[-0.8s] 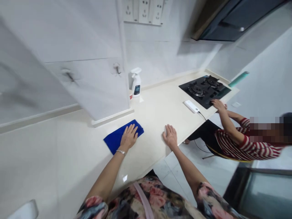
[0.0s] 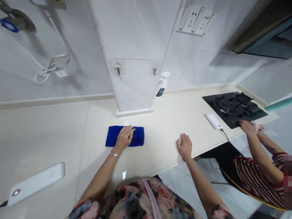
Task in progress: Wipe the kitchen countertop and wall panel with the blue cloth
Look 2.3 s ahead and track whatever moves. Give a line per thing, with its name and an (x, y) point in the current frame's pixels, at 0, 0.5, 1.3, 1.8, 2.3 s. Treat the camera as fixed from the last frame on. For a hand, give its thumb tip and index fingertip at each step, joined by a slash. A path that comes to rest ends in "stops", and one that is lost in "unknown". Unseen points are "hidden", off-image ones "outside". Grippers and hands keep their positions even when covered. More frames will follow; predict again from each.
blue cloth: (125, 136) (133, 131) (144, 121) (117, 128) (115, 137)
left hand: (132, 133)/(135, 129) (143, 128)/(145, 120) (156, 119)/(157, 114) (131, 122)/(132, 118) (132, 132)/(130, 124)

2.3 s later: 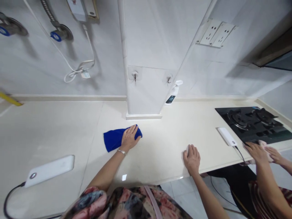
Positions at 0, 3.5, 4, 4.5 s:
blue cloth: (122, 137) (111, 117) (113, 112) (111, 114)
left hand: (139, 135)/(138, 127) (125, 109)/(125, 106) (125, 103)/(125, 102) (124, 109)/(127, 107)

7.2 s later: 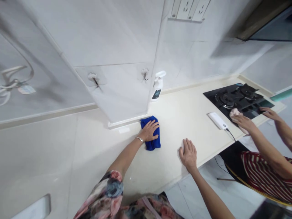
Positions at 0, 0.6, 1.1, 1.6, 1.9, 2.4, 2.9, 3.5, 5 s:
blue cloth: (151, 133) (150, 135) (130, 142) (111, 149) (111, 156) (141, 168) (162, 158) (161, 138) (129, 143)
left hand: (156, 136)/(159, 127) (158, 133)/(157, 123) (136, 138)/(137, 129) (117, 143)/(117, 134) (120, 149)/(116, 140) (152, 165)/(150, 151) (173, 162)/(174, 149) (170, 138)/(170, 130) (135, 137)/(134, 130)

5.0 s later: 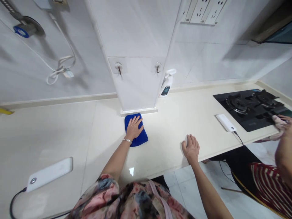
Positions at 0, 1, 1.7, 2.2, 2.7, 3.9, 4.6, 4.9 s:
blue cloth: (136, 130) (123, 137) (127, 156) (131, 158) (142, 160) (171, 148) (177, 140) (178, 140)
left hand: (142, 126)/(142, 119) (131, 132)/(128, 125) (136, 150)/(132, 140) (142, 154)/(137, 144) (152, 157)/(151, 146) (182, 149)/(181, 140) (189, 141)/(188, 134) (190, 140)/(188, 133)
right hand: (185, 142)/(187, 136) (186, 142)/(189, 135) (186, 142)/(189, 135) (186, 142)/(189, 135) (186, 146)/(189, 138) (194, 145)/(192, 139) stops

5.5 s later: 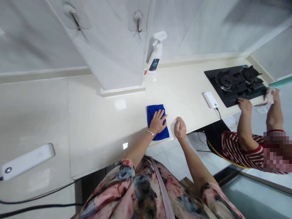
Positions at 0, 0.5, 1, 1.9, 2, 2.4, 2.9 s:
blue cloth: (158, 122) (137, 125) (112, 127) (94, 118) (93, 116) (91, 105) (90, 95)
left hand: (165, 122)/(167, 115) (144, 122)/(143, 113) (118, 121)/(117, 112) (104, 116)/(99, 107) (102, 113)/(98, 104) (99, 102)/(98, 95) (97, 92)/(98, 86)

